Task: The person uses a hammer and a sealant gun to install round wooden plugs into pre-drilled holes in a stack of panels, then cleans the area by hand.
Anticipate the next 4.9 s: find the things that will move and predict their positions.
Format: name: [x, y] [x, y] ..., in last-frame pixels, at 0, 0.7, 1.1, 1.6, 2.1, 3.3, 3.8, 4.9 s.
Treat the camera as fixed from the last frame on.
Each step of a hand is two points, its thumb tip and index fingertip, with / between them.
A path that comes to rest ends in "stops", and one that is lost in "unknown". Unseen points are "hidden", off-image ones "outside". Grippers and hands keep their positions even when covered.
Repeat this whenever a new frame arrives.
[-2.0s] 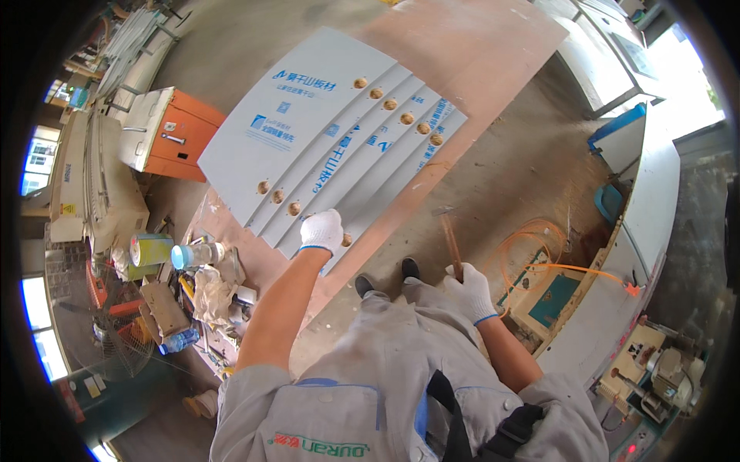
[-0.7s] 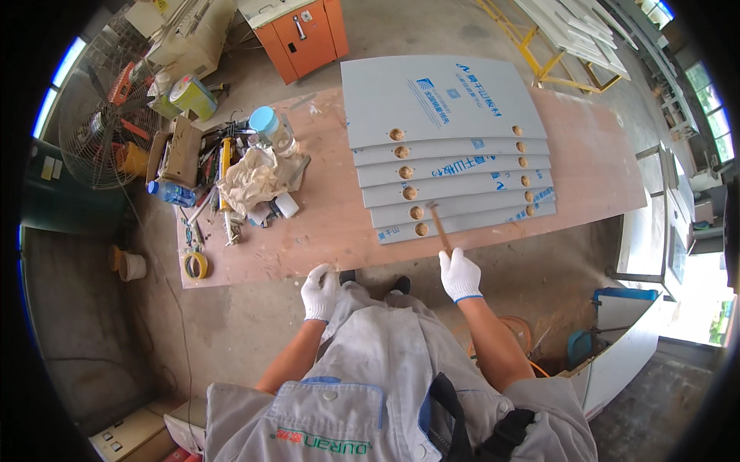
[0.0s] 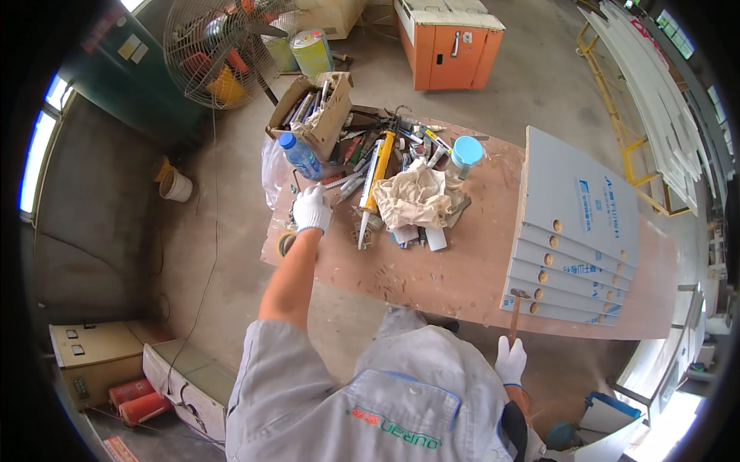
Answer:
wooden-handled hammer: [515, 319] [525, 311] [579, 287] [557, 319] [547, 311] [542, 295] [541, 297] [534, 292]
small slim metal tool: hidden [342, 170] [529, 330] [521, 291] [530, 274] [528, 274] [519, 272] [518, 270]
left hand: [323, 198]/[324, 190] [353, 204]/[350, 203] [526, 336]/[525, 321] [515, 297]/[512, 294] [523, 275]/[519, 272] [523, 274]/[519, 273] [514, 272]/[511, 271] [512, 272]/[509, 271]
right hand: [505, 338]/[508, 347] [507, 331]/[509, 339] [545, 314]/[545, 323] [544, 338]/[539, 345] [538, 333]/[536, 341] [536, 316]/[537, 326] [534, 317]/[537, 327] [527, 313]/[530, 324]

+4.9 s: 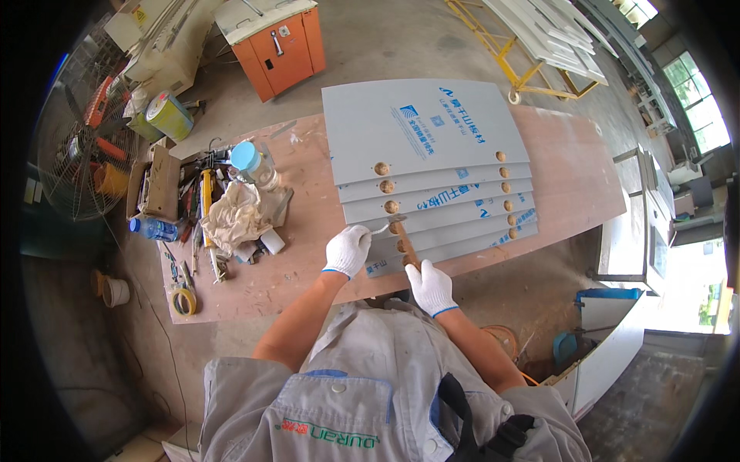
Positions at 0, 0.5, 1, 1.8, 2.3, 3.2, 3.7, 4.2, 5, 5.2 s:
wooden-handled hammer: [407, 244] [409, 246] [410, 250] [423, 229] [419, 223] [423, 219] [409, 223] [402, 229] [406, 225] [418, 210]
small slim metal tool: [376, 231] [371, 231] [373, 206] [388, 203] [388, 204] [378, 205] [375, 207] [374, 208] [386, 186] [389, 184]
left hand: [368, 236]/[367, 235] [366, 235]/[365, 235] [365, 212]/[364, 210] [380, 206]/[379, 205] [381, 206]/[379, 206] [371, 209]/[369, 210] [368, 210]/[367, 211] [368, 210]/[366, 211] [381, 189]/[378, 188] [384, 187]/[381, 188]
right hand: [408, 268]/[421, 276] [408, 269]/[421, 275] [410, 272]/[424, 278] [421, 253]/[433, 263] [416, 247]/[428, 256] [417, 245]/[431, 252] [406, 247]/[420, 255] [403, 247]/[417, 254] [406, 248]/[420, 255] [415, 233]/[428, 243]

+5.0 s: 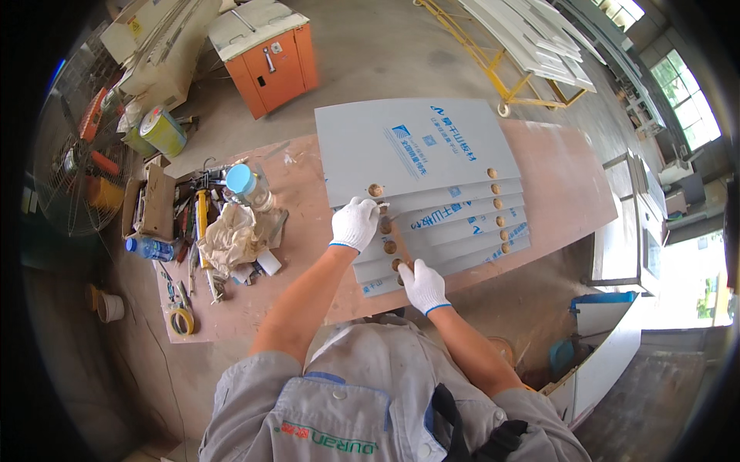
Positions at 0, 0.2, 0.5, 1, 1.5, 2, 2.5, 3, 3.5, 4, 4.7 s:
wooden-handled hammer: [401, 245] [412, 230] [405, 225] [402, 221] [404, 223] [393, 226] [391, 228] [390, 220] [393, 233] [413, 216] [403, 206]
small slim metal tool: [380, 207] [383, 204] [384, 205] [380, 208] [368, 208] [370, 207] [363, 206] [368, 187] [363, 181] [378, 188] [377, 188]
left hand: [376, 209]/[372, 209] [379, 207]/[375, 208] [380, 210]/[376, 210] [378, 212]/[375, 212] [363, 212]/[360, 213] [365, 213]/[363, 213] [360, 211]/[359, 210] [366, 188]/[366, 186] [364, 182]/[364, 183] [377, 188]/[377, 189] [377, 186]/[374, 190]
right hand: [401, 267]/[415, 274] [410, 253]/[422, 262] [406, 247]/[418, 257] [405, 246]/[417, 255] [406, 245]/[419, 254] [392, 249]/[406, 258] [393, 249]/[407, 256] [395, 249]/[408, 256] [397, 254]/[411, 261] [413, 237]/[422, 248] [405, 228]/[416, 237]

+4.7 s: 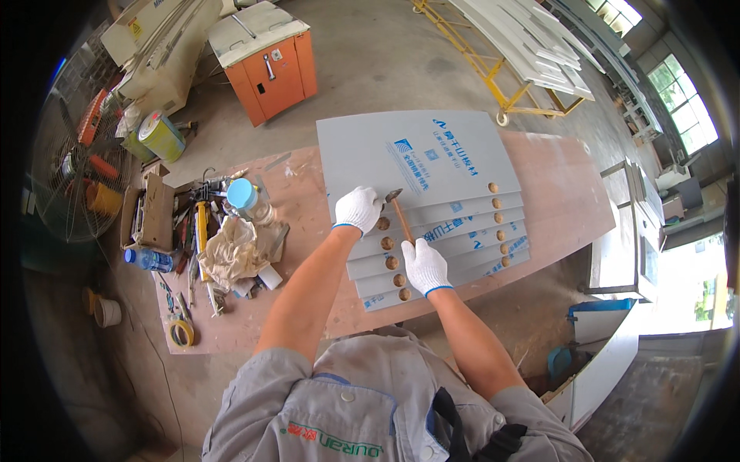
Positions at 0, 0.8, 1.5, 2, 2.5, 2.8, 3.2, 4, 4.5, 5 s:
wooden-handled hammer: [404, 221] [408, 216] [392, 220] [389, 224] [390, 218] [393, 221] [410, 233] [431, 275] [510, 277] [513, 287]
small slim metal tool: [378, 202] [371, 202] [368, 205] [366, 207] [358, 204] [356, 199] [374, 236] [407, 304] [477, 278] [489, 261]
left hand: [378, 200]/[374, 203] [367, 203]/[366, 204] [362, 206]/[361, 207] [363, 207]/[362, 208] [357, 203]/[356, 204] [355, 202]/[355, 202] [364, 219]/[362, 213] [410, 307]/[409, 301] [476, 282]/[471, 282] [490, 263]/[485, 262]
right hand: [406, 243]/[417, 251] [406, 242]/[419, 250] [392, 245]/[406, 253] [390, 248]/[404, 257] [390, 245]/[404, 253] [391, 245]/[405, 253] [410, 256]/[422, 263] [419, 304]/[420, 306] [499, 296]/[498, 302] [512, 305]/[514, 311]

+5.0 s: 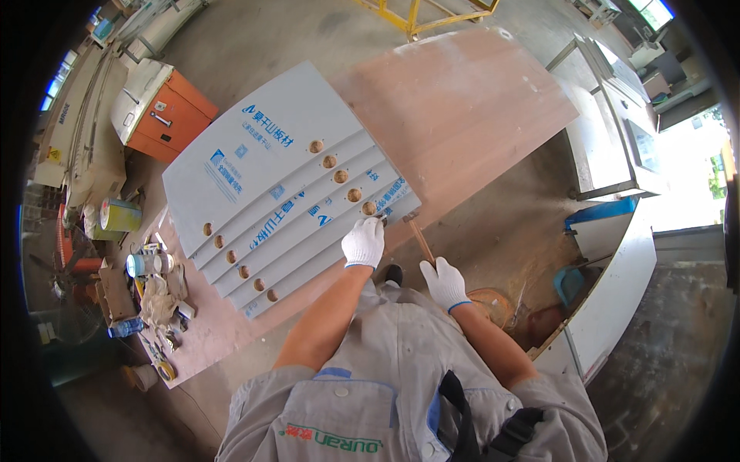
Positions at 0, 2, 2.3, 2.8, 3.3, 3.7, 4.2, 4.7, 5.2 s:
wooden-handled hammer: [422, 243] [406, 232] [402, 235] [396, 241] [393, 242] [396, 242] [406, 219] [398, 219] [400, 214]
small slim metal tool: [380, 221] [371, 226] [371, 225] [371, 227] [360, 233] [363, 224] [373, 204] [373, 206] [357, 212]
left hand: [380, 223]/[377, 222] [370, 229]/[367, 231] [368, 230]/[364, 233] [369, 231]/[365, 234] [357, 236]/[355, 233] [354, 226]/[352, 227] [371, 208]/[367, 211] [372, 209]/[367, 212] [355, 218]/[353, 219]
right hand: [423, 266]/[435, 271] [413, 252]/[428, 257] [407, 258]/[423, 263] [402, 263]/[418, 265] [400, 261]/[413, 262] [403, 260]/[419, 262] [408, 242]/[421, 249] [403, 241]/[418, 244] [406, 234]/[423, 238]

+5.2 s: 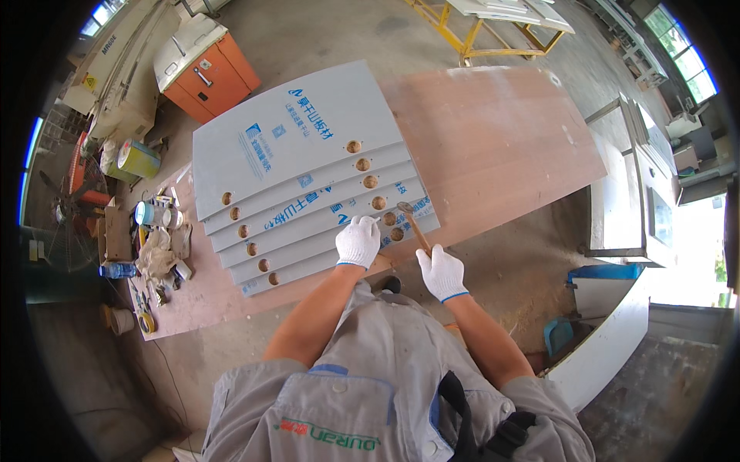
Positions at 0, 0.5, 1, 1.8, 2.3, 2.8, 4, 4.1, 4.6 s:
wooden-handled hammer: [417, 232] [403, 238] [399, 242] [403, 242] [406, 220] [408, 217] [391, 225] stops
small slim metal tool: [377, 219] [379, 220] [377, 221] [383, 200] [385, 199] [381, 201] [370, 206] [370, 206] [353, 203]
left hand: [373, 225]/[371, 225] [376, 225]/[373, 225] [376, 226]/[373, 226] [379, 203]/[377, 203] [382, 203]/[379, 203] [376, 204]/[376, 205] [368, 209]/[365, 209] [368, 209]/[366, 209] [354, 211]/[352, 209]
right hand: [419, 252]/[433, 260] [402, 261]/[416, 268] [401, 261]/[415, 268] [405, 264]/[419, 271] [406, 244]/[420, 252] [406, 239]/[420, 248] [392, 245]/[407, 253] stops

